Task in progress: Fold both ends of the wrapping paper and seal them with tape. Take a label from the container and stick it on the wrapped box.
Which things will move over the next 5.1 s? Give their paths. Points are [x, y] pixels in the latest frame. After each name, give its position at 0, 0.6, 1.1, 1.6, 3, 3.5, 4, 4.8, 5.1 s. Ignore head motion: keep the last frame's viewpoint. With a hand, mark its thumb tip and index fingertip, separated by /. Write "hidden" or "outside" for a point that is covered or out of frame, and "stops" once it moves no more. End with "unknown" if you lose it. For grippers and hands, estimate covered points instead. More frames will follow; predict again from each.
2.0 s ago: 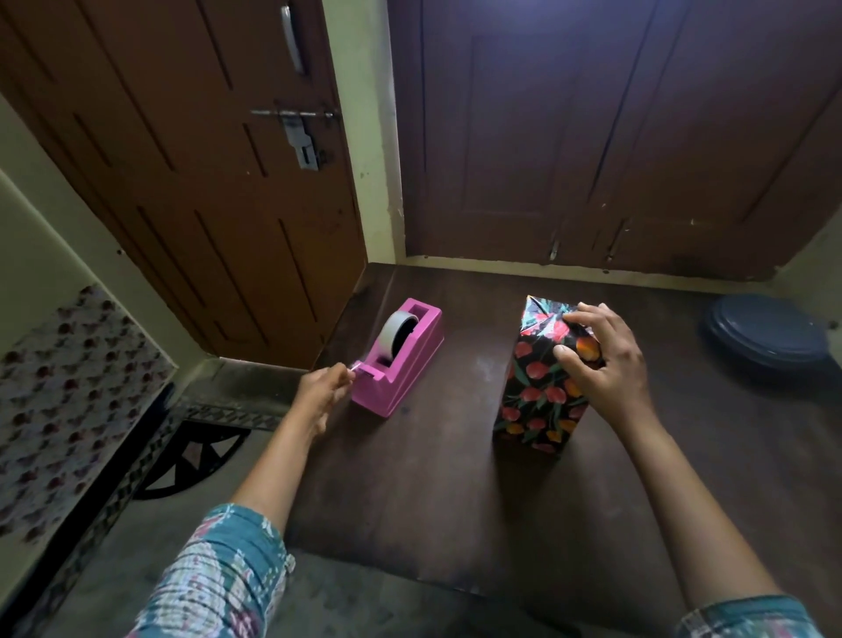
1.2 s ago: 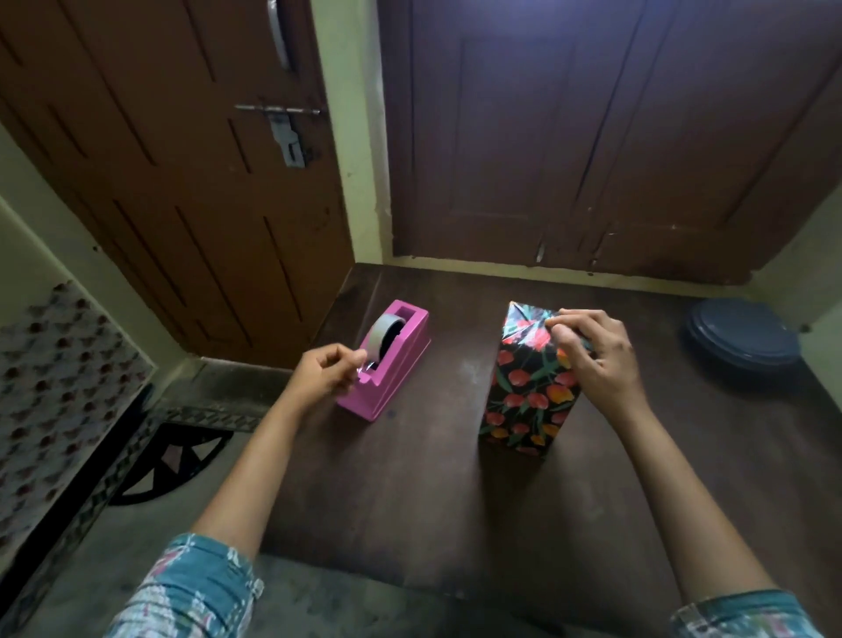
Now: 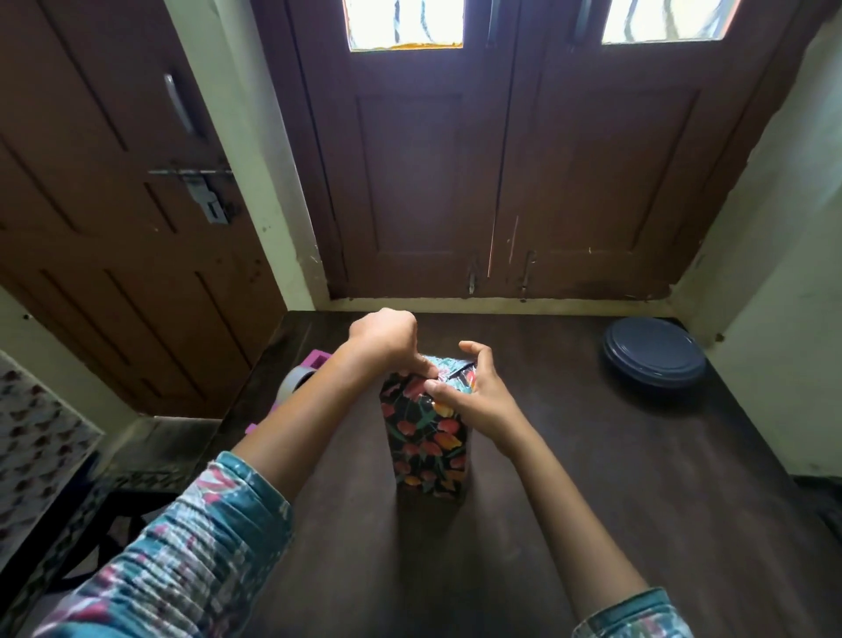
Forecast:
box wrapped in tulip paper: [428, 430] [432, 428] [434, 424] [437, 420] [450, 448] [429, 422] [464, 440] [466, 447] [465, 452]
left hand: [440, 370]/[401, 358] [420, 360]/[413, 366] [425, 365]/[411, 365] [409, 353]/[410, 391] [425, 464]/[412, 453] [435, 449]/[403, 403] [428, 458]/[443, 416] [450, 446]/[440, 417] [444, 451]/[435, 423]
right hand: [424, 383]/[459, 342] [430, 377]/[456, 350] [454, 357]/[450, 363] [477, 365]/[447, 390] [454, 482]/[471, 450] [459, 448]/[473, 419] [448, 429]/[473, 396] [478, 455]/[481, 427] [470, 450]/[484, 427]

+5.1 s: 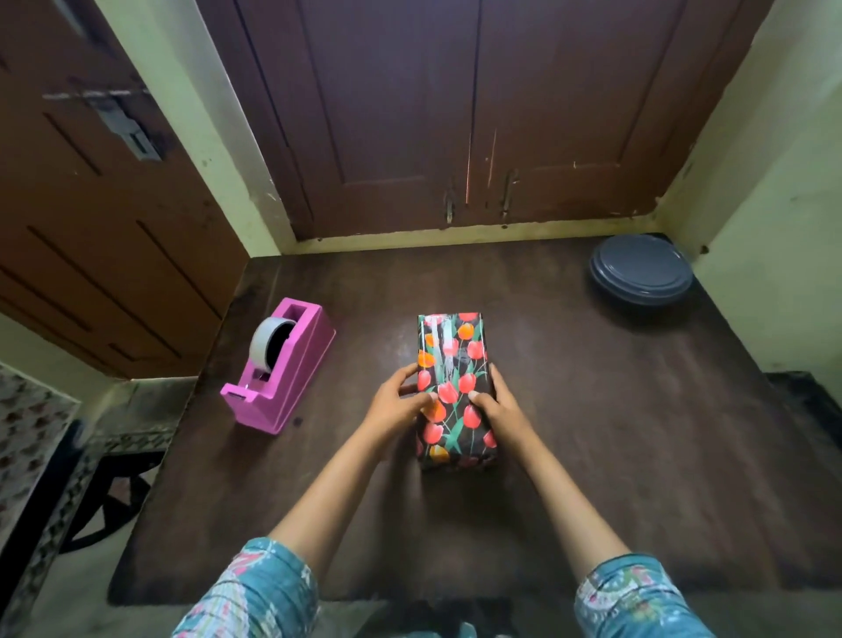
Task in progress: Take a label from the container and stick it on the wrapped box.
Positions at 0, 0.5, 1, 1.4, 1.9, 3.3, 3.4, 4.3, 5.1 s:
round translucent container: [638, 285] [638, 285] [638, 285] [637, 285] [641, 357] [639, 447] [631, 453] [649, 440] [652, 442]
round dark grey lid: [641, 266] [641, 266] [641, 266] [644, 264] [648, 337] [644, 421] [650, 419] [571, 329] [575, 337]
left hand: [434, 392]/[423, 364] [485, 340]/[480, 319] [616, 296]/[614, 258] [624, 306]/[647, 264] [632, 385]/[659, 342] [616, 501]/[629, 450] [632, 497]/[638, 445] [551, 342]/[540, 344] [623, 420]/[622, 405]
right hand: [462, 389]/[474, 363] [557, 379]/[579, 354] [659, 315]/[680, 304] [665, 285]/[695, 283] [673, 370]/[702, 361] [645, 495]/[707, 454] [628, 491]/[697, 453] [675, 484]/[707, 416] [655, 483]/[710, 420]

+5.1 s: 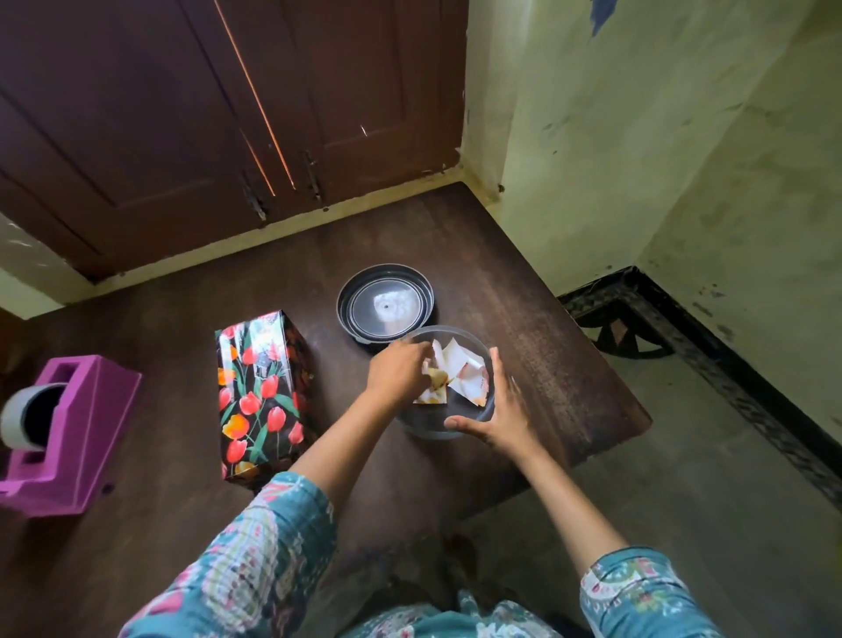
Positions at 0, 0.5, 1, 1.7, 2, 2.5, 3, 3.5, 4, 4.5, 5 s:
yellow-bordered gift label: [435, 367] [440, 355] [412, 339] [258, 380] [220, 386] [183, 369] [201, 346] [222, 367] [213, 376] [222, 341] [235, 336]
white label backing paper: hidden hidden hidden hidden hidden [261, 373] [345, 411] [350, 452] stops
left hand: [430, 369]/[430, 355] [420, 349]/[421, 336] [398, 336]/[392, 331] [263, 381]/[266, 361] [225, 389]/[228, 385] [178, 367]/[183, 380] [214, 354]/[217, 365] [230, 375]/[232, 380] [221, 387]/[221, 371] [199, 343]/[197, 337] [213, 348]/[213, 334]
right hand: [441, 420]/[493, 345] [448, 406]/[492, 346] [410, 303]/[414, 319] [275, 359]/[270, 348] [239, 354]/[237, 357] [276, 378]/[268, 375] [366, 401]/[365, 407] [343, 392]/[348, 392] [235, 375]/[224, 376] [253, 349]/[250, 324] [264, 331]/[255, 318]

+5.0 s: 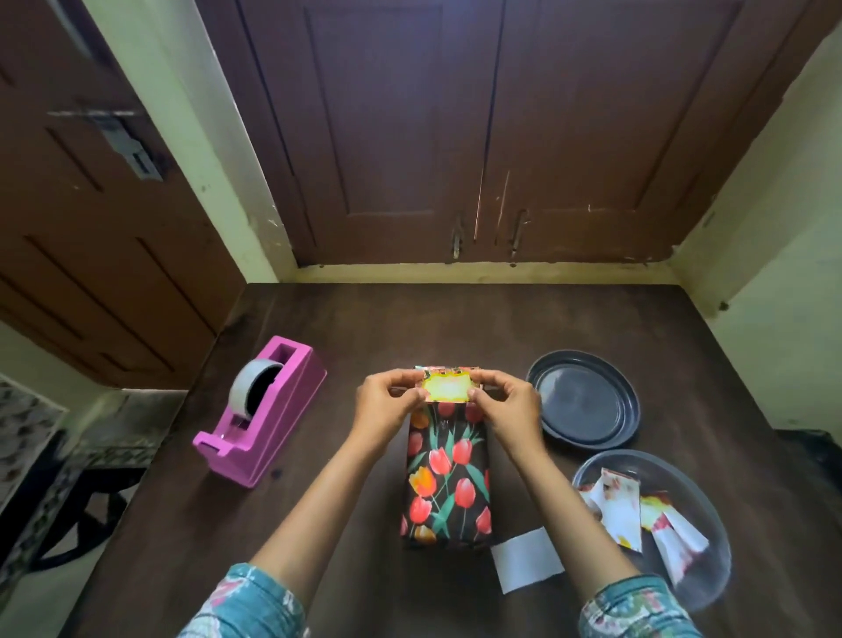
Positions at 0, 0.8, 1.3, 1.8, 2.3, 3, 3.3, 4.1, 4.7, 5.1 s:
left hand: [421, 389]/[423, 374] [424, 388]/[424, 372] [417, 387]/[414, 382] [432, 364]/[420, 377] [430, 393]/[418, 374] [428, 393]/[412, 374] [427, 393]/[412, 375] [409, 386]/[416, 381] [420, 378]/[419, 384] [416, 377]/[417, 385]
right hand: [472, 391]/[468, 375] [472, 390]/[470, 373] [476, 397]/[498, 384] [460, 365]/[482, 372] [445, 375]/[481, 371] [462, 395]/[482, 375] [476, 400]/[482, 377] [476, 392]/[481, 378] [482, 370]/[482, 384] [479, 389]/[479, 380]

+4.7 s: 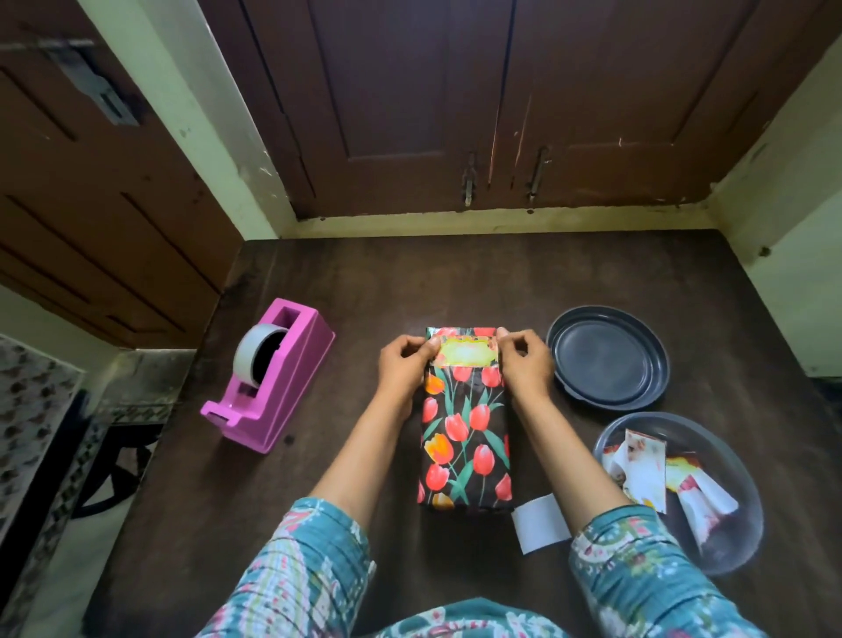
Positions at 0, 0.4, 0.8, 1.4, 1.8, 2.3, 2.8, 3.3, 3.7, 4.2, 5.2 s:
box wrapped in tulip paper: [464, 420] [464, 417] [466, 420] [458, 401] stops
round translucent container: [679, 492] [679, 492] [679, 492] [661, 488] [663, 487] [660, 508] [659, 516] [644, 506] [645, 507] [643, 506] [687, 297]
round dark grey lid: [608, 358] [608, 358] [608, 358] [607, 358] [625, 345] [578, 364] [616, 447] [651, 473] [653, 480] [652, 481] [689, 272]
left hand: [434, 341]/[432, 347] [429, 340]/[431, 348] [418, 361]/[422, 348] [585, 404]/[602, 386] [613, 381]/[612, 375] [538, 345]/[546, 338] [591, 394]/[599, 416] [629, 460]/[618, 445] [633, 478]/[616, 465] [633, 472]/[613, 462] [675, 272]/[643, 263]
right hand: [501, 331]/[501, 346] [498, 352]/[497, 341] [546, 395]/[544, 378] [720, 539]/[765, 508] [729, 548]/[763, 509] [738, 540]/[769, 508] [753, 531]/[770, 508] [732, 519]/[754, 509] [725, 521]/[730, 523] [723, 525]/[736, 534] [756, 301]/[789, 283]

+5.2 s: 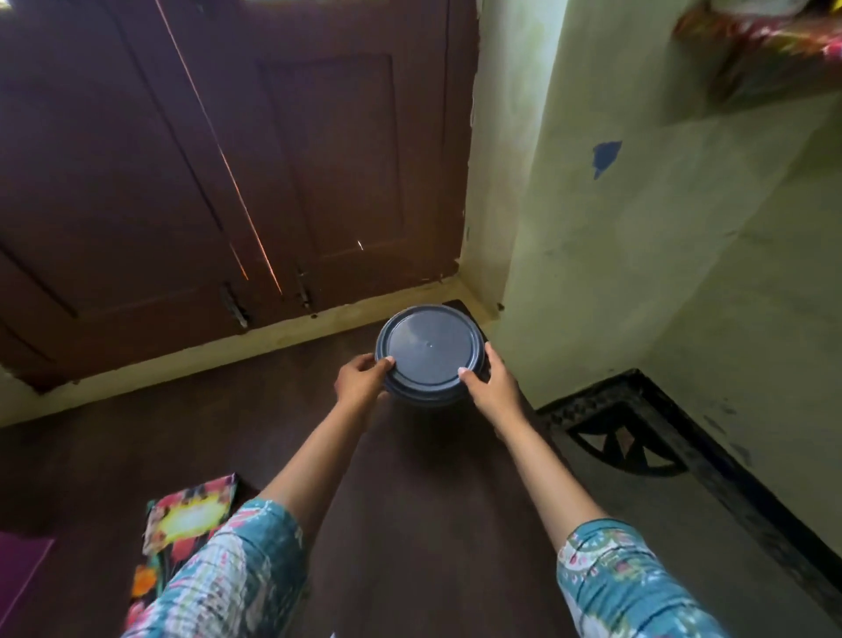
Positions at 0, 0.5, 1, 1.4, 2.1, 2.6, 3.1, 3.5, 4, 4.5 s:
box wrapped in tulip paper: [182, 546] [182, 546] [182, 546] [182, 546] [182, 546] [182, 546] [182, 546] [182, 546] [182, 546] [189, 603]
pink tape dispenser: [18, 572] [18, 572] [18, 572] [18, 572] [18, 572] [8, 610] outside outside outside outside
round translucent container: [430, 371] [431, 355] stops
left hand: [393, 360]/[377, 355] [401, 348]/[379, 333] [363, 394]/[344, 365] [147, 524]/[128, 481] outside outside outside outside outside [54, 603]/[71, 564]
right hand: [458, 369]/[485, 343] [453, 348]/[479, 330] [434, 395]/[452, 368] [225, 530]/[249, 471] outside outside outside outside outside [152, 574]/[167, 536]

